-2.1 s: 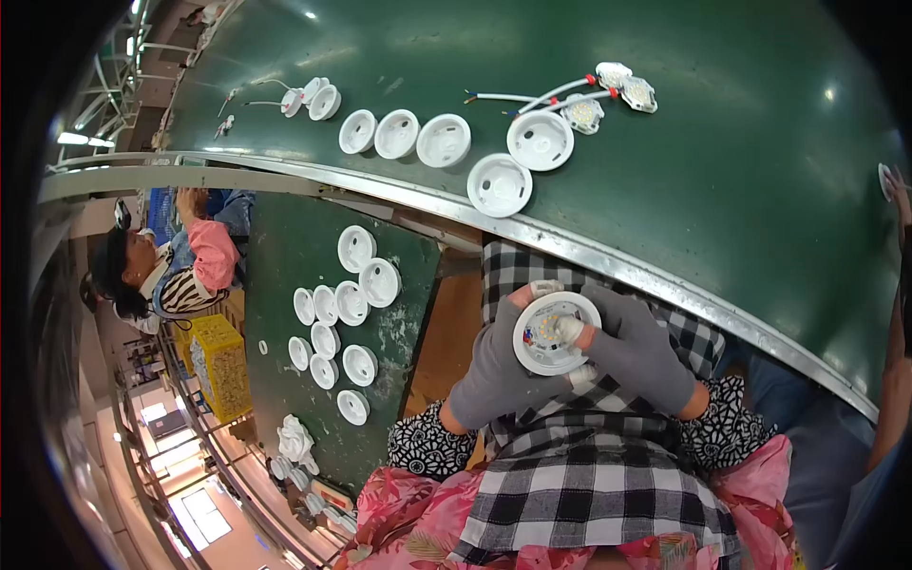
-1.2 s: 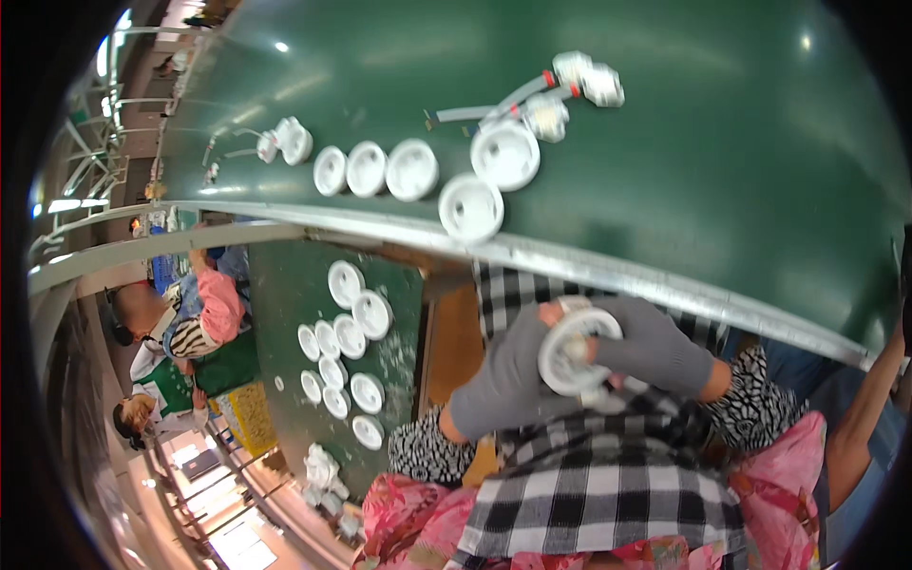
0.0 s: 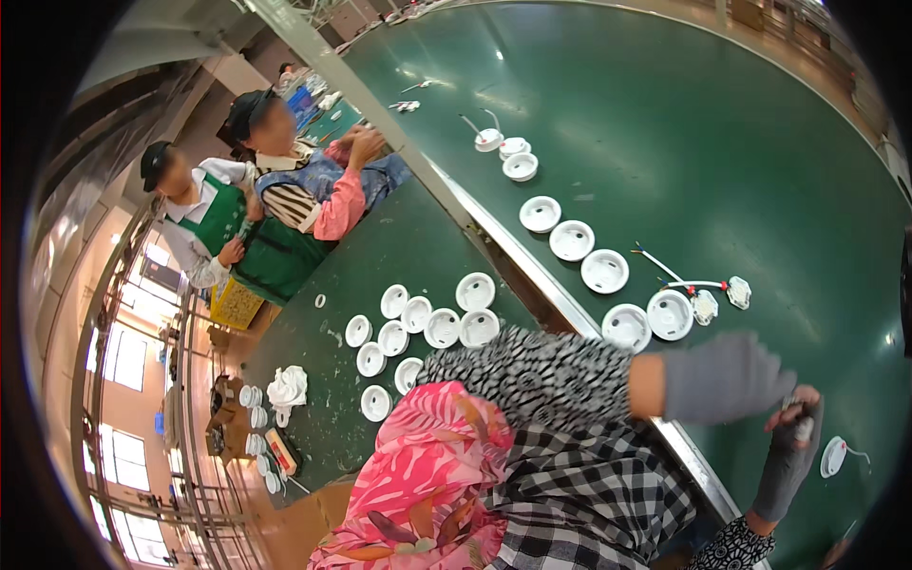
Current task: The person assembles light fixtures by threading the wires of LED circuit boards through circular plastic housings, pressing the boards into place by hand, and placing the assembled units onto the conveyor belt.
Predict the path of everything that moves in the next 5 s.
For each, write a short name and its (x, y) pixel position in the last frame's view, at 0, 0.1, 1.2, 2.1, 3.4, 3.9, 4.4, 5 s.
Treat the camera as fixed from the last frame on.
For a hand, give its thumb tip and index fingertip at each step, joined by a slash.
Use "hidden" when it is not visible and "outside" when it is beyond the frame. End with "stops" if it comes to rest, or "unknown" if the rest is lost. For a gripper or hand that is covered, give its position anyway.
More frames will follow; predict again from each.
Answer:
white round plastic housing: (670, 313) (670, 313) (670, 313) (670, 313) (725, 343) (716, 453) (652, 425) (647, 420)
LED circuit board with white wire: (792, 406) (755, 424) (734, 446) (705, 442) (782, 439) (764, 445) (756, 498) (720, 508)
left hand: (759, 395)/(758, 375) (714, 428)/(712, 409) (603, 482)/(594, 468) (625, 465)/(634, 450) (704, 324)/(710, 311) (686, 481)/(712, 425) (641, 461)/(650, 391) (638, 444)/(646, 389)
right hand: (810, 417)/(795, 398) (780, 416)/(763, 420) (736, 447)/(738, 430) (707, 445)/(706, 431) (798, 440)/(781, 439) (771, 442)/(768, 429) (750, 517)/(740, 511) (710, 511)/(709, 505)

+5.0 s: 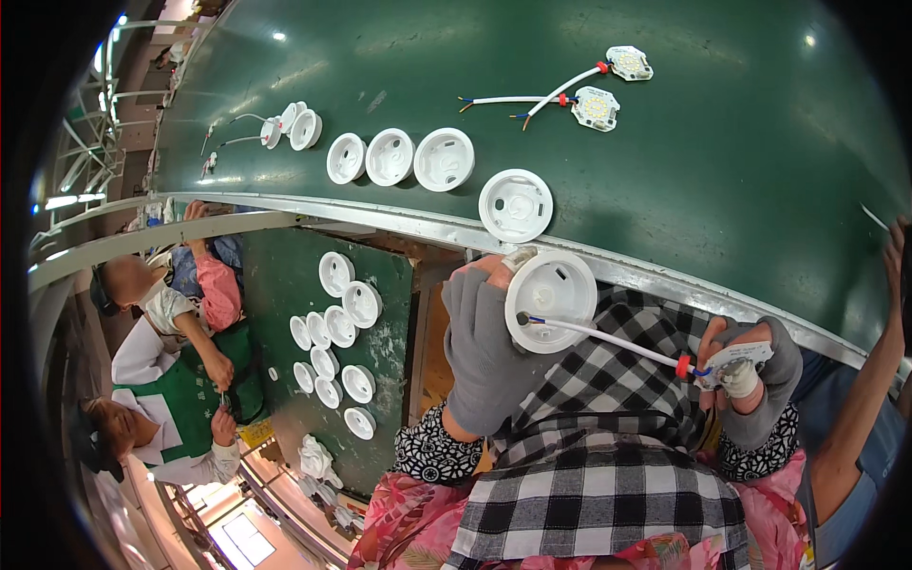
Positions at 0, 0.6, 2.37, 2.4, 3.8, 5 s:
white round plastic housing: (550, 301) (578, 313) (600, 355) (600, 356) (612, 416) (577, 374)
LED circuit board with white wire: (734, 363) (647, 346) (592, 367) (592, 368) hidden (590, 377)
left hand: (577, 319)/(522, 262) (577, 329)/(544, 271) (549, 373)/(553, 341) (548, 372)/(551, 343) (559, 402)/(568, 436) (606, 408)/(579, 333)
right hand: (723, 368)/(720, 351) (653, 357)/(647, 343) (590, 401)/(619, 299) (590, 401)/(619, 303) (607, 458)/(608, 410) (578, 416)/(596, 308)

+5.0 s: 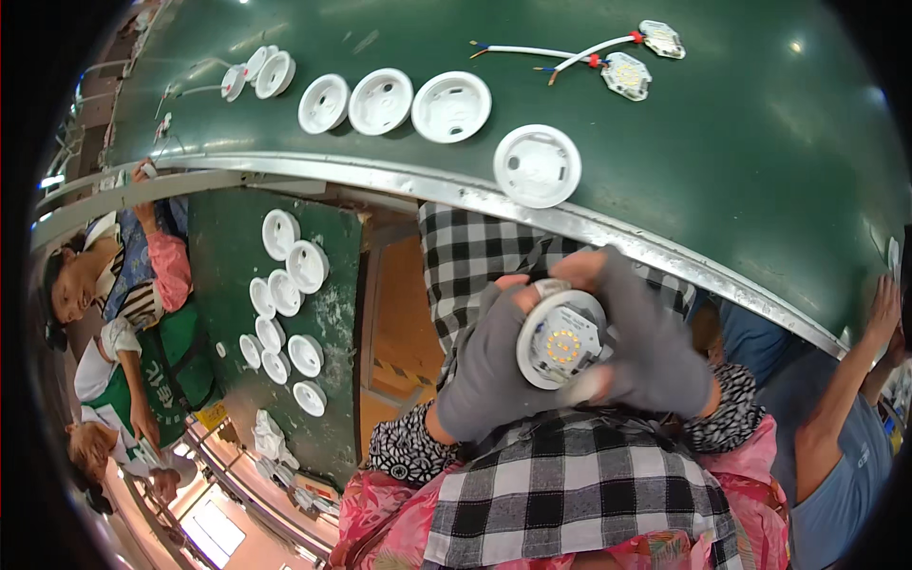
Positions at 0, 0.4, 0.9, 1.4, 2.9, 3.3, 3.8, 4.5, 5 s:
white round plastic housing: (564, 339) (541, 326) (566, 359) (574, 365) (573, 308) (497, 326) (461, 393) (483, 409) (503, 377)
LED circuit board with white wire: (567, 343) (539, 328) (568, 360) (571, 363) (574, 307) (499, 326) (463, 393) (481, 409) (503, 377)
LED circuit board with white wire: hidden hidden hidden hidden hidden (338, 499) (338, 499) (336, 490) (320, 423)
left hand: (581, 378)/(555, 294) (573, 392)/(537, 269) (567, 429)/(560, 291) (580, 431)/(578, 306) (429, 382)/(396, 353) (363, 505)/(366, 512) (352, 498)/(354, 503) (306, 273)/(307, 263) (374, 466)/(373, 427)
right hand: (557, 387)/(577, 266) (591, 363)/(569, 347) (615, 390)/(574, 378) (614, 393)/(594, 379) (556, 314)/(550, 294) (498, 349)/(500, 320) (445, 407)/(465, 377) (487, 421)/(481, 396) (513, 390)/(504, 372)

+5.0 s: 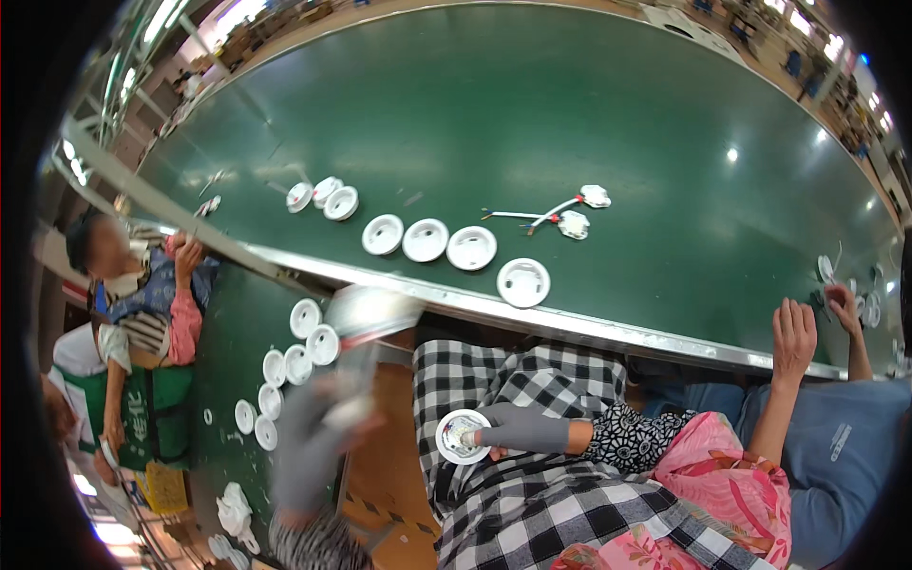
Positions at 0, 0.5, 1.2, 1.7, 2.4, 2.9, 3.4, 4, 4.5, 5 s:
white round plastic housing: (463, 436) (577, 380) (543, 380) (623, 370) (552, 381) (520, 409) (521, 427) stops
LED circuit board with white wire: (463, 436) (580, 376) (542, 376) (626, 366) (551, 376) (519, 404) (519, 422) (516, 414) (514, 414) (514, 421)
white round plastic housing: (523, 282) (523, 282) (527, 287) (634, 291) (762, 298) stops
LED circuit board with white wire: (368, 311) (728, 257) (728, 257) hidden hidden hidden hidden hidden hidden hidden
left hand: (364, 422)/(368, 402) (663, 289)/(662, 258) (525, 350)/(509, 271) (642, 306)/(656, 253) (541, 373)/(547, 350) (509, 399)/(521, 373) (532, 451)/(514, 388) (535, 444)/(511, 382) (529, 447)/(516, 381) (534, 452)/(512, 388)
right hand: (471, 441)/(464, 437) (582, 380)/(570, 369) (547, 375)/(537, 367) (630, 369)/(619, 360) (562, 369)/(552, 367) (529, 399)/(521, 401) (519, 414)/(515, 415) (522, 411)/(517, 404) (521, 405)/(518, 410) (515, 417)/(514, 411)

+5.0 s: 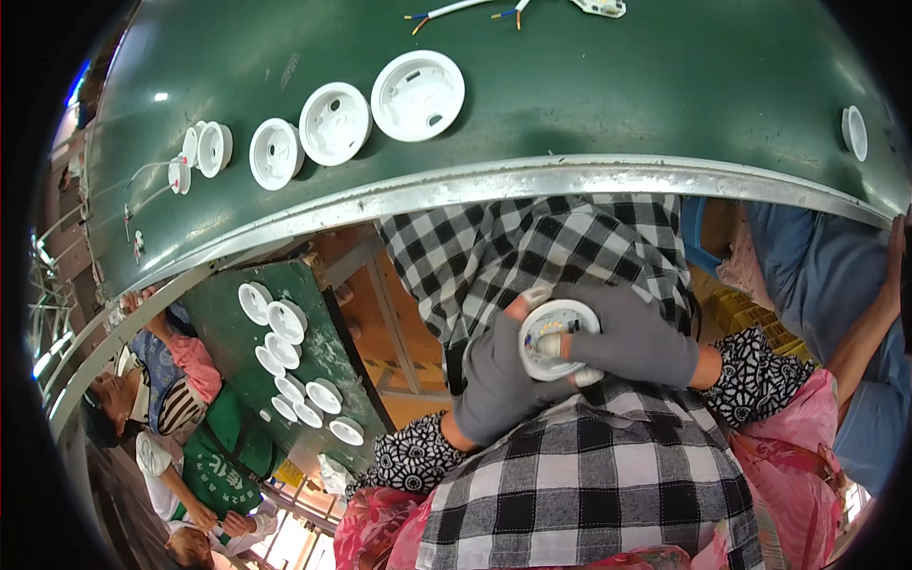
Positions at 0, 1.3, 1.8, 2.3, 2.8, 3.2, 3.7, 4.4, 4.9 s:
white round plastic housing: (559, 339) (787, 65) outside (748, 4) (777, 14) stops
LED circuit board with white wire: outside outside outside outside (597, 215) (669, 165) (668, 226) (632, 213) (768, 139)
left hand: (591, 375)/(539, 291) (528, 291)/(438, 208) outside (686, 5)/outside (545, 307)/(529, 280) (485, 294)/(458, 285) (479, 377)/(461, 369) (583, 282)/(577, 246) (553, 239)/(542, 206)
right hand: (556, 343)/(551, 313) (796, 73)/(795, 44) (773, 43)/(776, 6) (821, 63)/(760, 28) (553, 221)/(598, 227) (644, 144)/(634, 146) (665, 172)/(660, 185) (629, 214)/(608, 216) (756, 129)/(725, 144)

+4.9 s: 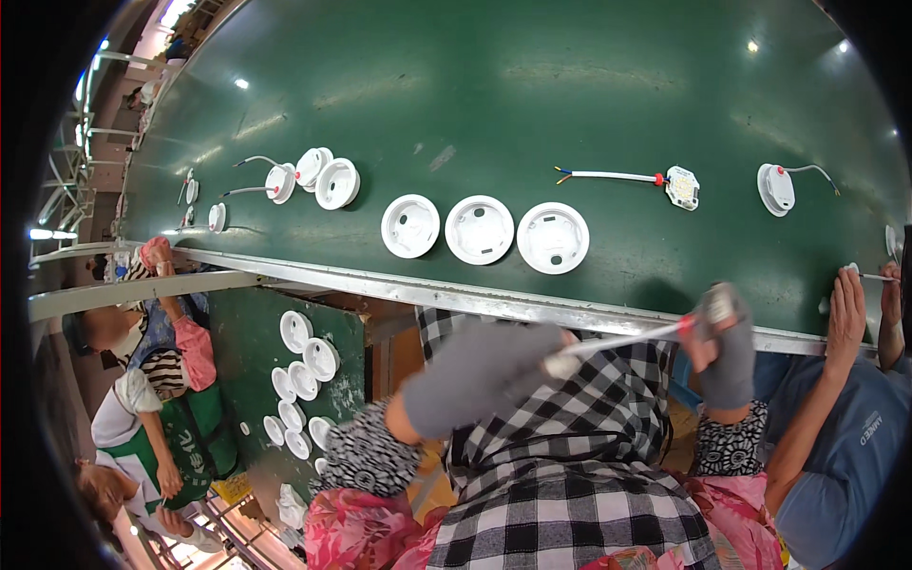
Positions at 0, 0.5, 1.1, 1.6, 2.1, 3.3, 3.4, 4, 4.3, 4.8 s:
LED circuit board with white wire: (717, 309) (738, 248) (700, 214) (715, 204) (684, 394) (557, 390) (557, 386) (524, 400) (526, 397) (543, 405)
white round plastic housing: (553, 238) (597, 252) (603, 353) (585, 361) (566, 401) (504, 382) (509, 384) (524, 384) (520, 381) (532, 393)
left hand: (564, 362)/(561, 339) (577, 233)/(585, 223) (580, 338)/(582, 292) (603, 438)/(580, 296) (569, 488)/(569, 354) (517, 394)/(475, 346) (527, 405)/(483, 346) (534, 406)/(500, 346) (536, 397)/(481, 337) (503, 417)/(506, 377)
right hand: (717, 299)/(696, 308) (746, 262)/(729, 235) (648, 223)/(630, 222) (560, 213)/(563, 221) (633, 410)/(619, 373) (560, 410)/(562, 385) (554, 406)/(554, 383) (527, 424)/(534, 396) (522, 433)/(536, 329) (525, 444)/(548, 342)

